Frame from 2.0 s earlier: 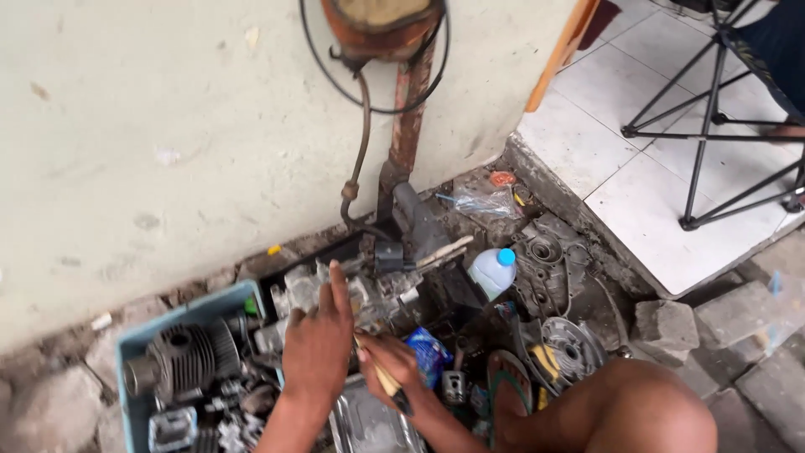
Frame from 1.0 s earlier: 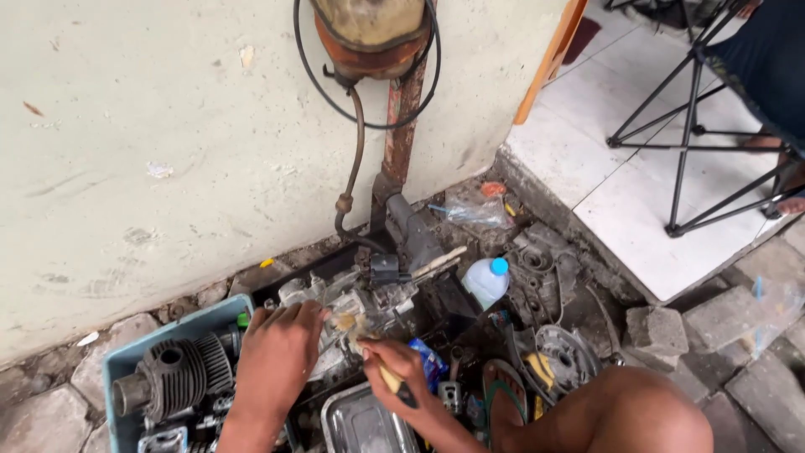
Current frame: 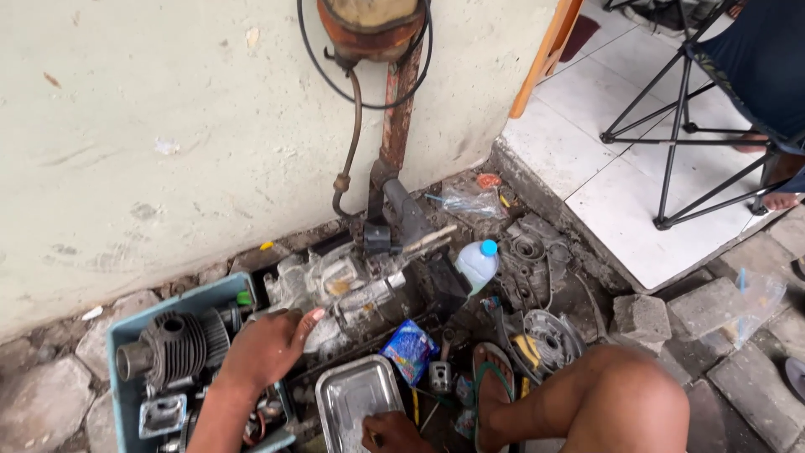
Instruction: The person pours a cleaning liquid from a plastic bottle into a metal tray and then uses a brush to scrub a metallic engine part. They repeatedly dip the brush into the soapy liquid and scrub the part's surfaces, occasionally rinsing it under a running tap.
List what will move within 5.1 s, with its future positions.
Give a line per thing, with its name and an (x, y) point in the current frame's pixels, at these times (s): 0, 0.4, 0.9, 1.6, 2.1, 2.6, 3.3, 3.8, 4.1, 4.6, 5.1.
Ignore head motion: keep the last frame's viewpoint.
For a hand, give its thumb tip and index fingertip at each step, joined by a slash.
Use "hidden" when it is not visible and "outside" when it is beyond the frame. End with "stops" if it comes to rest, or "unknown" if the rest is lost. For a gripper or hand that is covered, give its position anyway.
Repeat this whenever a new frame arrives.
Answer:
wooden paintbrush with black-tipped handle: (375, 437) (380, 396) (394, 335) (388, 319) (382, 319) (383, 317) (381, 322) (391, 327) (401, 323) (403, 325) (389, 313)
left hand: (315, 311)/(295, 341) (307, 329)/(286, 343) (319, 330)/(297, 320) (318, 323)/(299, 283) (318, 321)/(300, 283) (318, 322)/(300, 282) (316, 319)/(300, 282) (315, 322)/(299, 284) stops
right hand: (364, 435)/(370, 436) (370, 401)/(366, 398) (385, 333)/(386, 320) (373, 310)/(377, 293) (367, 312)/(368, 299) (369, 308)/(369, 292) (367, 311)/(366, 292) (380, 325)/(383, 307) (390, 321)/(392, 304) (391, 319)/(394, 303) (374, 304)/(378, 285)

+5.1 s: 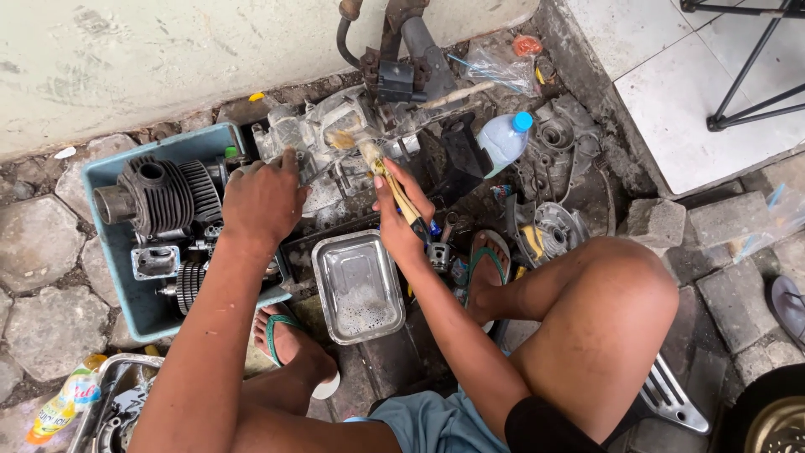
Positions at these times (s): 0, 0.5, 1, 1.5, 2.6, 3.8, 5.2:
wooden paintbrush with black-tipped handle: (396, 193) (404, 197) (374, 303) (416, 214) (376, 222) (349, 202) (342, 205)
left hand: (299, 191)/(284, 151) (300, 193)/(283, 154) (297, 188)/(279, 154) (305, 192)/(282, 157) (315, 190)/(284, 151) (316, 193)/(288, 169) (316, 200)/(291, 178)
right hand: (379, 180)/(386, 157) (395, 197)/(398, 177) (370, 303)/(365, 293) (399, 206)/(399, 194) (374, 217)/(366, 188) (367, 201)/(346, 173) (351, 195)/(341, 178)

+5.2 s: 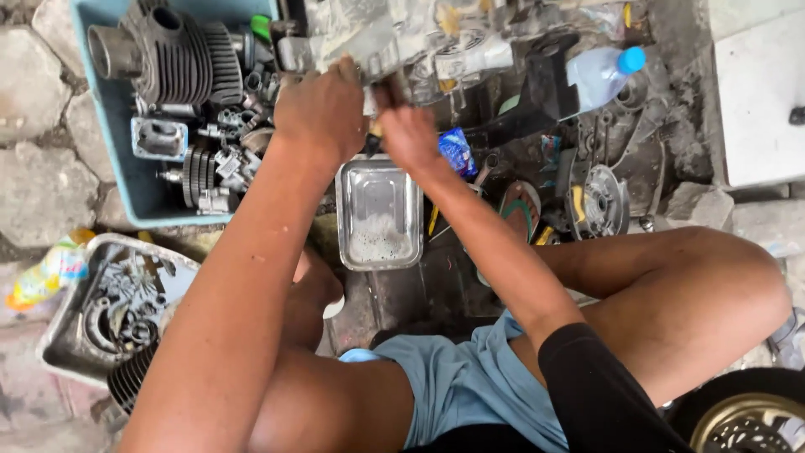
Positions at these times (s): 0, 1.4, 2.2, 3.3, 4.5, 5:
wooden paintbrush with black-tipped handle: (376, 126) (390, 97) (409, 163) (412, 157) (382, 107) (371, 103)
left hand: (357, 116)/(330, 81) (340, 119)/(330, 73) (335, 123)/(324, 74) (313, 126)/(291, 106) (340, 106)/(326, 45) (342, 104)/(333, 43)
right hand: (389, 116)/(381, 93) (371, 86)/(360, 94) (391, 163)/(385, 154) (425, 167)/(416, 151) (371, 93)/(380, 111) (353, 102)/(361, 102)

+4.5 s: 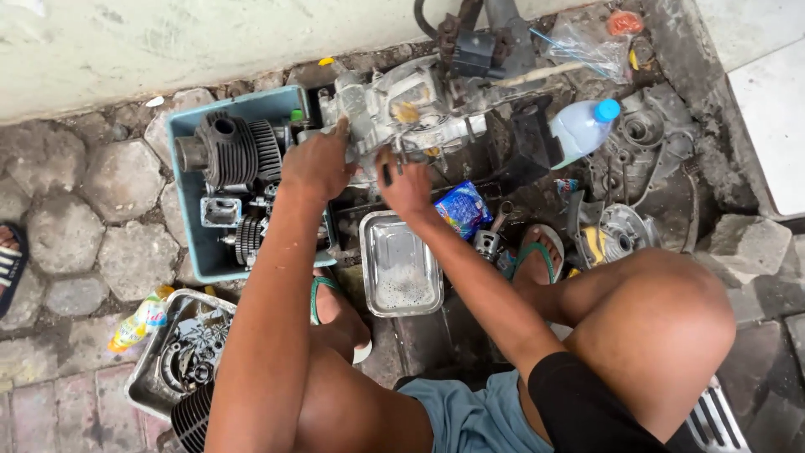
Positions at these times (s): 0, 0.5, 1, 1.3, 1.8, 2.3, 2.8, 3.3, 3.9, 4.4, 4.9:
wooden paintbrush with black-tipped handle: (386, 170) (384, 168) (389, 159) (388, 164) (384, 173) (380, 183) (379, 184) (381, 178) (387, 168) (388, 188) (367, 200)
left hand: (348, 172)/(338, 126) (350, 170)/(343, 124) (348, 164)/(346, 116) (352, 168)/(347, 120) (349, 173)/(347, 123) (346, 174)/(347, 125) (327, 180)/(331, 156) (323, 187)/(322, 169) (332, 193)/(333, 172) (345, 174)/(346, 153) (338, 187)/(329, 148)
right hand: (375, 160)/(385, 173) (368, 168)/(376, 168) (376, 160)/(386, 149) (394, 154)/(381, 159) (384, 158)/(383, 159) (394, 189)/(383, 170) (379, 193)/(371, 179) (392, 181)/(387, 166) (397, 166)/(394, 158) (406, 193)/(398, 175) (364, 206)/(359, 184)

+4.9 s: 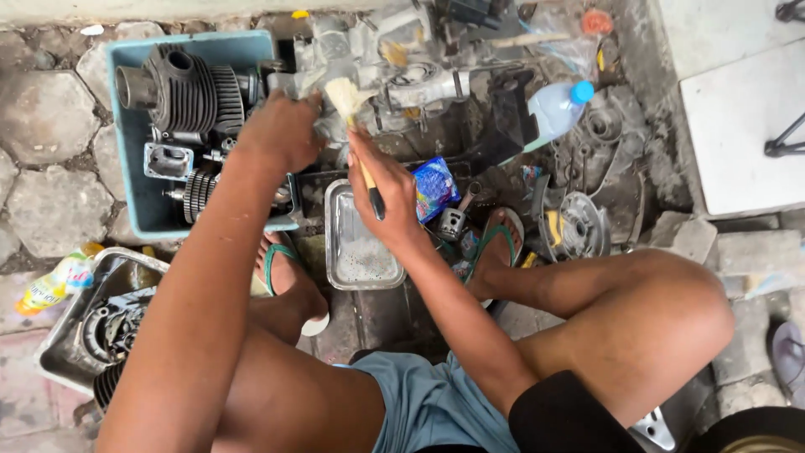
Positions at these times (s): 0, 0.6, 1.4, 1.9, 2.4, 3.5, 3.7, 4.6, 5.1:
wooden paintbrush with black-tipped handle: (360, 151) (355, 138) (296, 31) (296, 73) (265, 89) (357, 235) (387, 261) outside outside
left hand: (320, 142)/(314, 99) (327, 150)/(316, 98) (308, 151)/(298, 117) (307, 139)/(311, 124) (289, 132)/(308, 100) (300, 153)/(293, 144) (324, 142)/(311, 138) (363, 125)/(348, 54) (345, 125)/(354, 83)
right hand: (355, 157)/(353, 132) (349, 137)/(336, 114) (294, 43)/(300, 47) (282, 75)/(305, 66) (264, 103)/(276, 114) (352, 240)/(370, 245) (381, 257)/(390, 265) outside outside

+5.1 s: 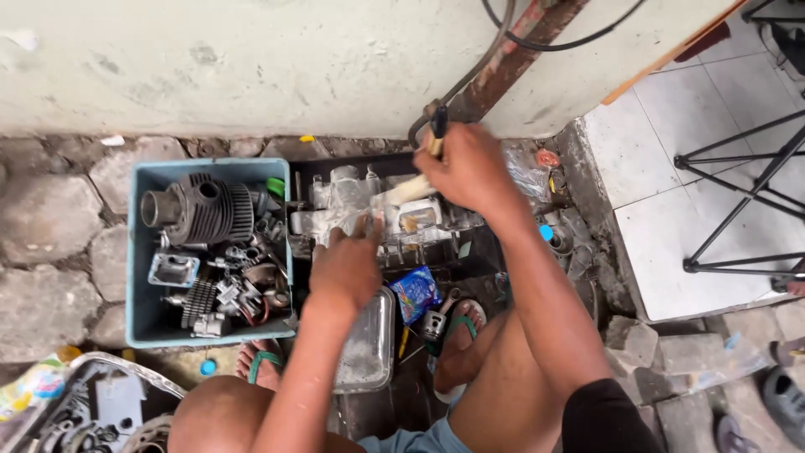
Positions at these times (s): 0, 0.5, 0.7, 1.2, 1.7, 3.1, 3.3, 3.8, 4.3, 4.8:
wooden paintbrush with black-tipped handle: (429, 154) (422, 172) (422, 167) (423, 160) (423, 175) (370, 195) (347, 204) (414, 178) (560, 182) (519, 210)
left hand: (371, 260)/(376, 221) (371, 258)/(371, 219) (373, 258)/(376, 215) (376, 265)/(380, 218) (384, 259)/(371, 213) (410, 281)/(365, 238) (412, 280)/(369, 248) (405, 276)/(374, 234) (427, 268)/(402, 228) (412, 234)/(397, 198)
right hand: (416, 157)/(425, 156) (403, 171)/(411, 182) (409, 177)/(409, 178) (414, 165)/(411, 167) (421, 177)/(419, 187) (358, 202)/(365, 201) (353, 212)/(360, 209) (399, 187)/(394, 178) (533, 178)/(539, 168) (506, 198)/(504, 198)

